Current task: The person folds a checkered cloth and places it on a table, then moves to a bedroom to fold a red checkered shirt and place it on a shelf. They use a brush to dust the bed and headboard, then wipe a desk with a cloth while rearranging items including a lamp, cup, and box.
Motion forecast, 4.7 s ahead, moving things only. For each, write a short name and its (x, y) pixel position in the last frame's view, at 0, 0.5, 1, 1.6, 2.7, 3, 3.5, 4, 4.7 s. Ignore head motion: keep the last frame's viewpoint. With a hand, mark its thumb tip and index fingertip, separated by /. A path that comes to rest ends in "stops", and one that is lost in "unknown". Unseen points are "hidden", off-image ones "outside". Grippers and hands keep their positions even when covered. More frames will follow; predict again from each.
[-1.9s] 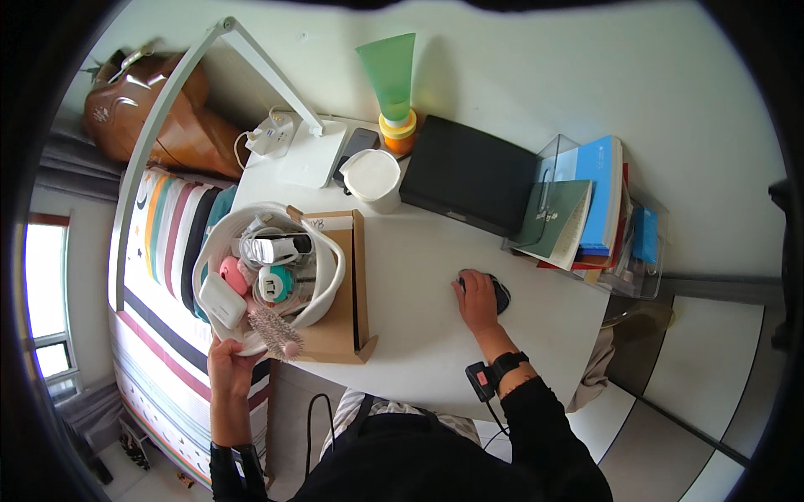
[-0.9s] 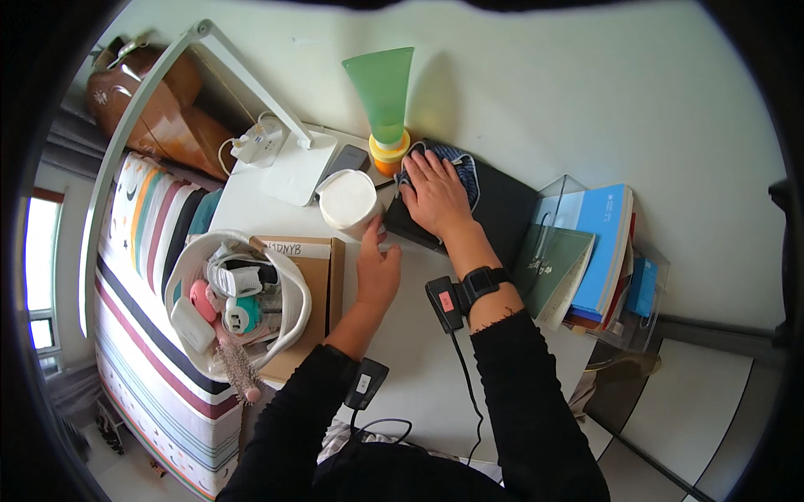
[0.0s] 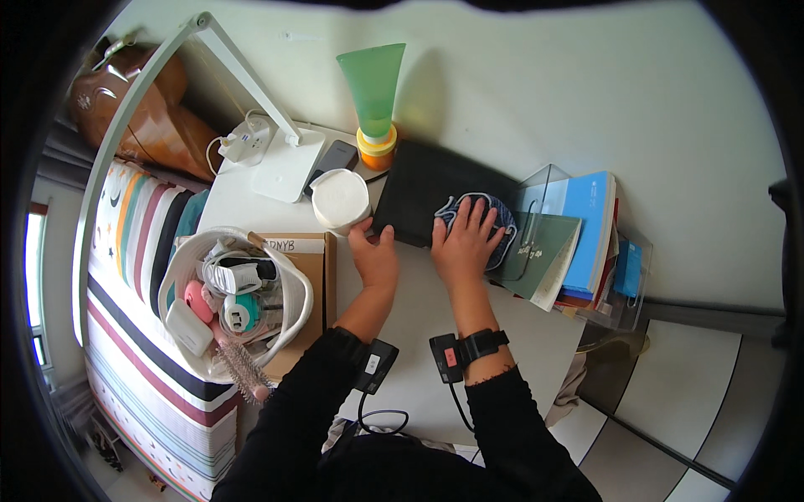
dark blue checkered cloth: (485, 226) (471, 249) (483, 199) (449, 322) (453, 174) (473, 184) (471, 241) (461, 280) (565, 352)
flat black box: (443, 201) (443, 201) (436, 213) (403, 340) (416, 332) (415, 339) (405, 350) (420, 355) (435, 360)
left hand: (390, 227)/(370, 219) (387, 237)/(369, 233) (386, 238)/(371, 234) (365, 361)/(351, 345) (371, 363)/(354, 342) (370, 365)/(356, 345) (361, 361)/(360, 351) (364, 357)/(369, 351) (366, 358)/(371, 355)
right hand: (439, 222)/(470, 200) (431, 258)/(456, 232) (461, 170)/(485, 170) (424, 293)/(443, 294) (429, 189)/(442, 164) (449, 189)/(467, 177) (440, 260)/(465, 242) (452, 298)/(464, 287) (526, 354)/(553, 344)

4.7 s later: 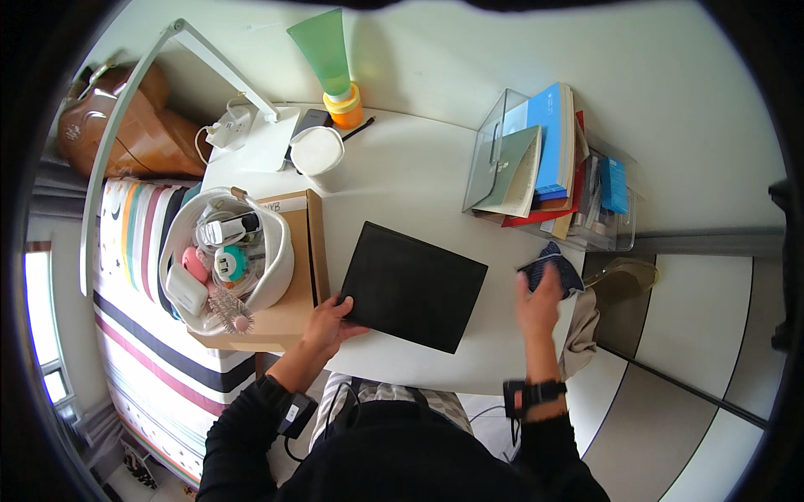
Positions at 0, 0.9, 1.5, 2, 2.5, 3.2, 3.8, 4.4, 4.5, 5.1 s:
dark blue checkered cloth: (553, 271) (550, 272) (550, 272) (515, 264) (307, 257) (397, 297) (397, 297) (381, 271) (363, 254) (450, 221)
flat black box: (413, 286) (408, 185) (421, 141) (467, 163) stops
white woven basket of gadgets: (225, 259) (225, 259) (225, 259) (225, 259) (225, 259) (225, 279) (382, 131) (420, 112) stops
left hand: (349, 296)/(356, 295) (350, 210)/(348, 201) (382, 177)/(377, 161) (356, 224)/(358, 217) (259, 354)/(271, 341) (199, 355)/(196, 317) (303, 216)/(307, 155) (320, 178)/(327, 165) (276, 220)/(281, 210) (326, 227)/(333, 221)
right hand: (514, 280)/(542, 268) (455, 236)/(443, 247) (443, 205)/(445, 197) (490, 273)/(497, 256) (316, 249)/(305, 223) (260, 313)/(277, 267) (443, 199)/(448, 165) (367, 288)/(367, 257) (351, 267)/(349, 239) (441, 229)/(446, 210)

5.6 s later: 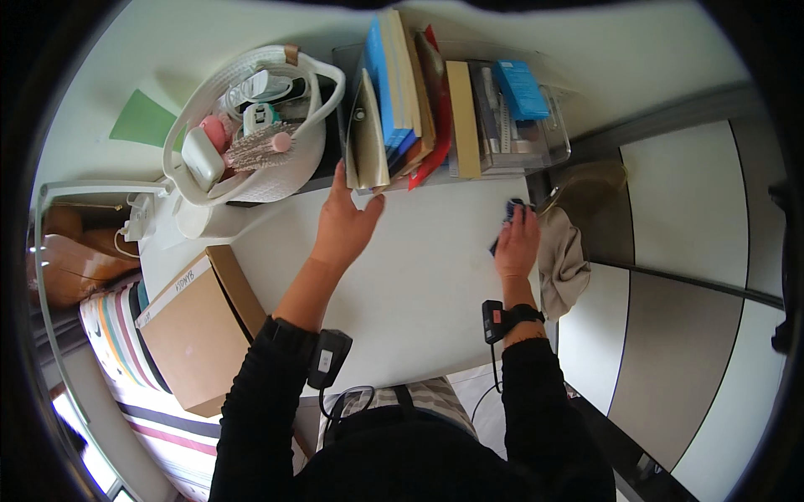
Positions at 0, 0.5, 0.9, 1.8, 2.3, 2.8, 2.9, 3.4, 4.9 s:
dark blue checkered cloth: (513, 220) (514, 298) (534, 247) (561, 227) (565, 341) (521, 203) (493, 205) (383, 149) (409, 159)
clear organizer with books: (442, 113) (442, 113) (442, 113) (455, 141) (441, 277) (404, 311) (407, 312) (415, 316) (417, 315)
left hand: (372, 195)/(343, 162) (356, 172)/(351, 154) (358, 177)/(347, 170) (370, 205)/(361, 199) (343, 365)/(336, 353) (336, 412)/(330, 401) (338, 417)/(333, 406) (336, 413)/(333, 401) (331, 412)/(335, 400)
right hand: (507, 225)/(517, 208) (504, 306)/(524, 287) (528, 257)/(541, 236) (572, 195)/(564, 190) (561, 341)/(558, 311) (535, 210)/(522, 192) (509, 220)/(490, 206) (397, 173)/(373, 157) (421, 184)/(396, 159)

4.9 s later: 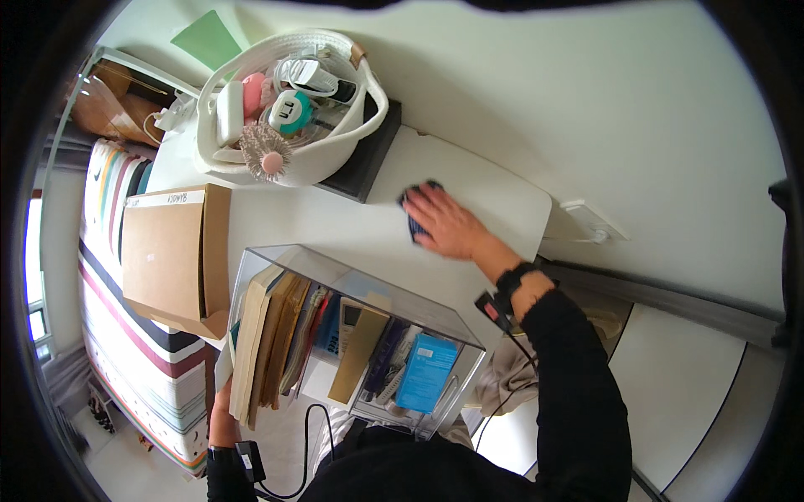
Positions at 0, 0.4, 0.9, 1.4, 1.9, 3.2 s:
dark blue checkered cloth: (418, 207) (373, 229) (520, 232) (470, 386) (437, 444) (437, 444)
clear organizer with books: (350, 344) (354, 340) (349, 345) (345, 339) (346, 343) (453, 269)
left hand: (228, 375)/(239, 367) (230, 377)/(241, 370) (236, 399)/(234, 386) (238, 396)/(236, 381) (249, 368)/(251, 352) (329, 310)/(333, 290)
right hand: (420, 235)/(410, 199) (387, 263)/(369, 234) (497, 252)/(513, 223) (435, 396)/(445, 372) (386, 446)/(406, 417) (523, 373)/(531, 343)

